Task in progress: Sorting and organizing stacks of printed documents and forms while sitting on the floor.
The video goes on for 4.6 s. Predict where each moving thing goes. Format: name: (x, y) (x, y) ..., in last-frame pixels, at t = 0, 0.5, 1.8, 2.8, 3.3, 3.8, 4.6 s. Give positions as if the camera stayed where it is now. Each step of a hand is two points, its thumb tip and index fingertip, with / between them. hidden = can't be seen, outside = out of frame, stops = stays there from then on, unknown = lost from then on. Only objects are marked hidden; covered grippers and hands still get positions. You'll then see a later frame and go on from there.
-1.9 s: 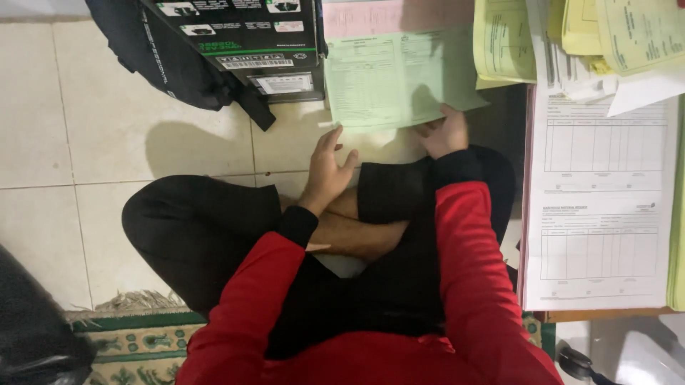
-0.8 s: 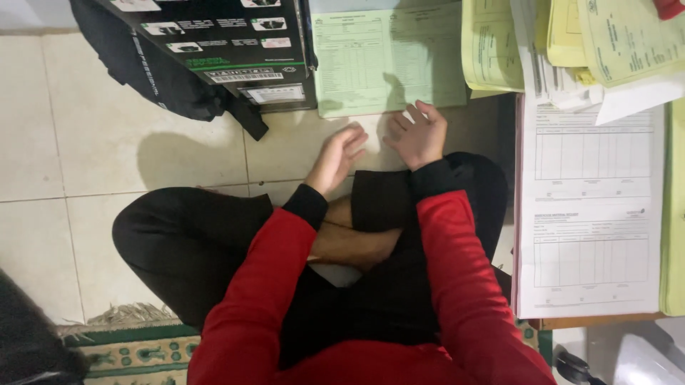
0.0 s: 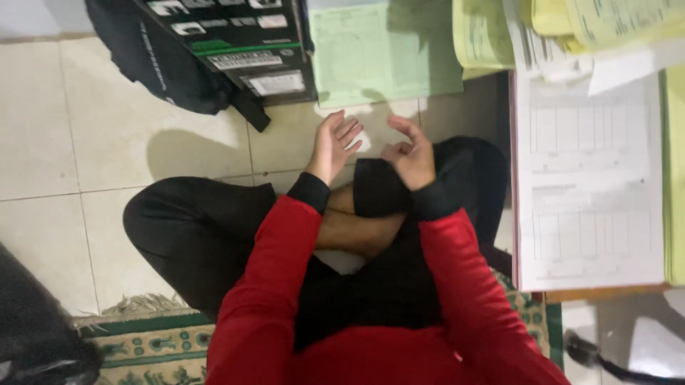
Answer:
white printed form: (589, 176) (589, 176) (481, 192) (402, 61) (387, 59) (384, 45) (382, 48)
left hand: (345, 113)/(342, 115) (546, 241)/(565, 198) (440, 213)/(453, 182) (332, 144)/(322, 112) (353, 150)/(357, 122) (343, 137)/(340, 108) (344, 137)/(346, 99)
right hand: (386, 151)/(392, 118) (583, 244)/(570, 245) (531, 284)/(555, 256) (413, 91)/(429, 75) (409, 85)/(435, 83) (411, 74)/(424, 73) (410, 76)/(415, 69)

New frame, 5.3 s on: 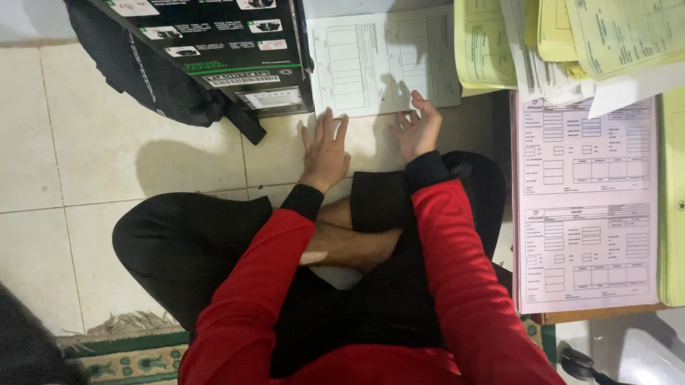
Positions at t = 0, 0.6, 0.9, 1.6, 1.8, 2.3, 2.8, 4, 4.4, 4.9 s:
yellow printed form: (674, 198) (674, 198) (674, 198) (674, 198) outside outside (474, 203) (403, 98) (388, 74) (386, 77)
left hand: (345, 157)/(344, 119) (351, 156)/(345, 122) (362, 152)/(358, 119) (456, 208)/(472, 186) (472, 219)/(489, 199) (494, 229)/(504, 205) (487, 225)/(478, 201) (306, 139)/(300, 126) (339, 165)/(340, 139) (346, 160)/(360, 131)
right hand: (412, 101)/(414, 89) (370, 166)/(385, 133) (423, 263)/(428, 236) outside outside outside (477, 317)/(492, 290) (447, 114)/(443, 106) (416, 100)/(416, 95) (426, 97)/(429, 100)

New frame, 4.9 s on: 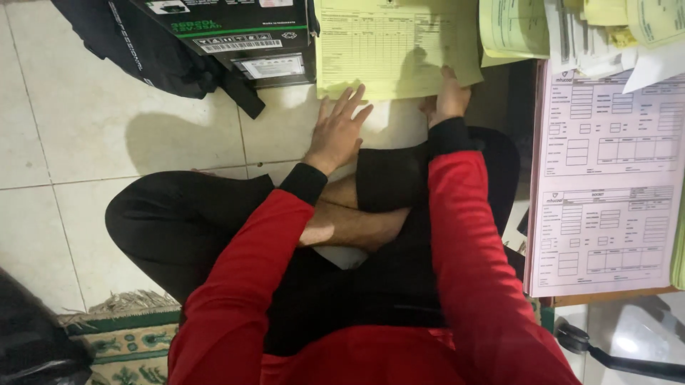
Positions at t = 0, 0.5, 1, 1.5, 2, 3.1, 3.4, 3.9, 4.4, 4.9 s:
pink form with small boxes: (608, 182) (608, 182) (608, 182) (608, 182) (608, 182) (608, 182) (602, 190) (609, 195) (491, 202) (377, 151)
left hand: (355, 137)/(370, 106) (355, 136)/(357, 102) (356, 129)/(355, 90) (357, 125)/(364, 89) (361, 133)/(363, 89) (382, 175)/(395, 150) (523, 246)/(538, 209) (595, 263)/(582, 196) (459, 225)/(466, 190) (307, 177)/(316, 133)
right hand: (443, 68)/(445, 72) (450, 77)/(454, 80) (447, 68)/(439, 75) (442, 67)/(428, 52) (396, 168)/(416, 123) (550, 274)/(576, 239) (560, 273)/(587, 239) (585, 268)/(581, 256) (515, 298)/(529, 271) (437, 151)/(432, 129)

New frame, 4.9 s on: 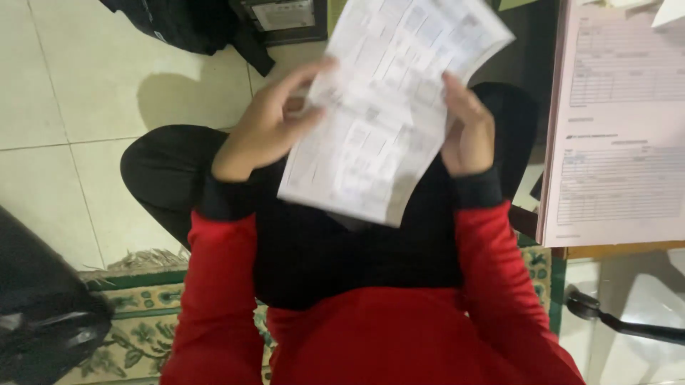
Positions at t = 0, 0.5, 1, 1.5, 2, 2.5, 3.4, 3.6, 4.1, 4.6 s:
pink form with small boxes: (391, 102) (412, 12) outside outside outside outside stops
left hand: (323, 111)/(332, 63) (357, 77)/(355, 38) (367, 86)/(363, 46) (364, 85)/(356, 36) (363, 89)/(358, 40) (361, 92)/(356, 47) (444, 112)/(456, 81) (495, 138)/(517, 108) (525, 161)/(546, 134) (584, 182)/(614, 119)
right hand: (452, 96)/(447, 76) (440, 27)/(451, 13) (434, 45)/(446, 29) (436, 25)/(455, 8) (454, 25)/(453, 23) (457, 18)/(442, 2) outside outside outside outside

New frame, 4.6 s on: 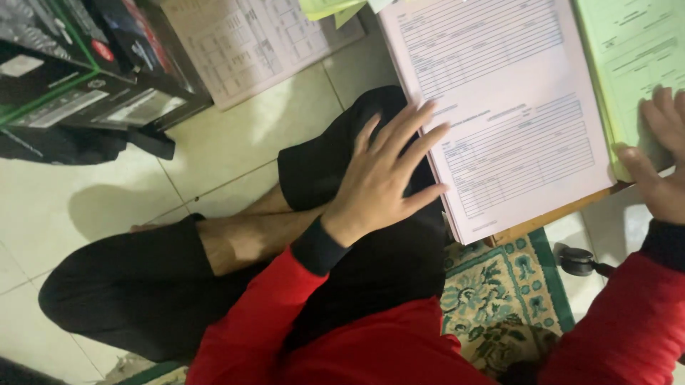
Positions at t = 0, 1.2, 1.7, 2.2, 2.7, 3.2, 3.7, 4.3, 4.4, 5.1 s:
light green four-panel form: (639, 64) hidden hidden (625, 90) (411, 177) (236, 130) (273, 99) (257, 71) (253, 67) (253, 27)
left hand: (449, 187)/(445, 122) (465, 183)/(462, 110) (465, 183)/(463, 108) (465, 177)/(452, 113) (374, 173)/(372, 138) (221, 175)/(215, 162) (276, 126)/(273, 124) (242, 121)/(229, 125) (232, 119)/(216, 121) (241, 117)/(241, 115)

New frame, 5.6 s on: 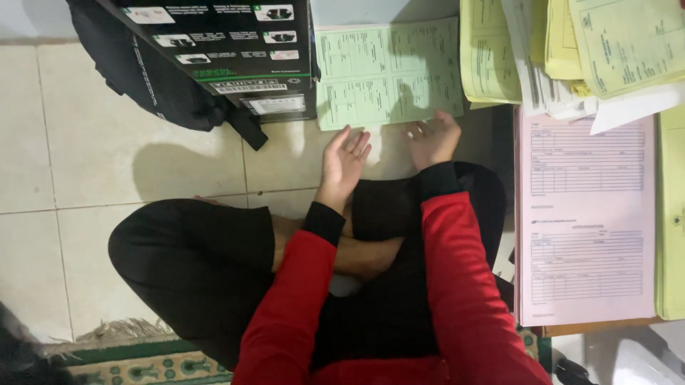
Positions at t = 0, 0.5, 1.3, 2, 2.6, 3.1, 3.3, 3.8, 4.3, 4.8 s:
pink form with lined tables: (586, 216) (586, 216) (586, 216) (596, 227) (511, 243) (372, 231) (371, 214) (406, 109) (397, 91) (391, 89)
left hand: (347, 129)/(351, 127) (344, 134)/(348, 130) (548, 293)/(567, 249) (543, 240)/(606, 236) (455, 255)/(474, 267) (317, 244)/(325, 250) (318, 223)/(324, 217) (340, 168)/(328, 155) (357, 160)/(346, 144) (360, 150)/(334, 133)
right hand: (434, 111)/(434, 116) (416, 122)/(424, 120) (614, 285)/(621, 270) outside (631, 346)/(606, 321) (451, 214)/(421, 197) (413, 184)/(407, 171) (433, 123)/(451, 119) (410, 124)/(412, 125) (416, 127)/(416, 130)

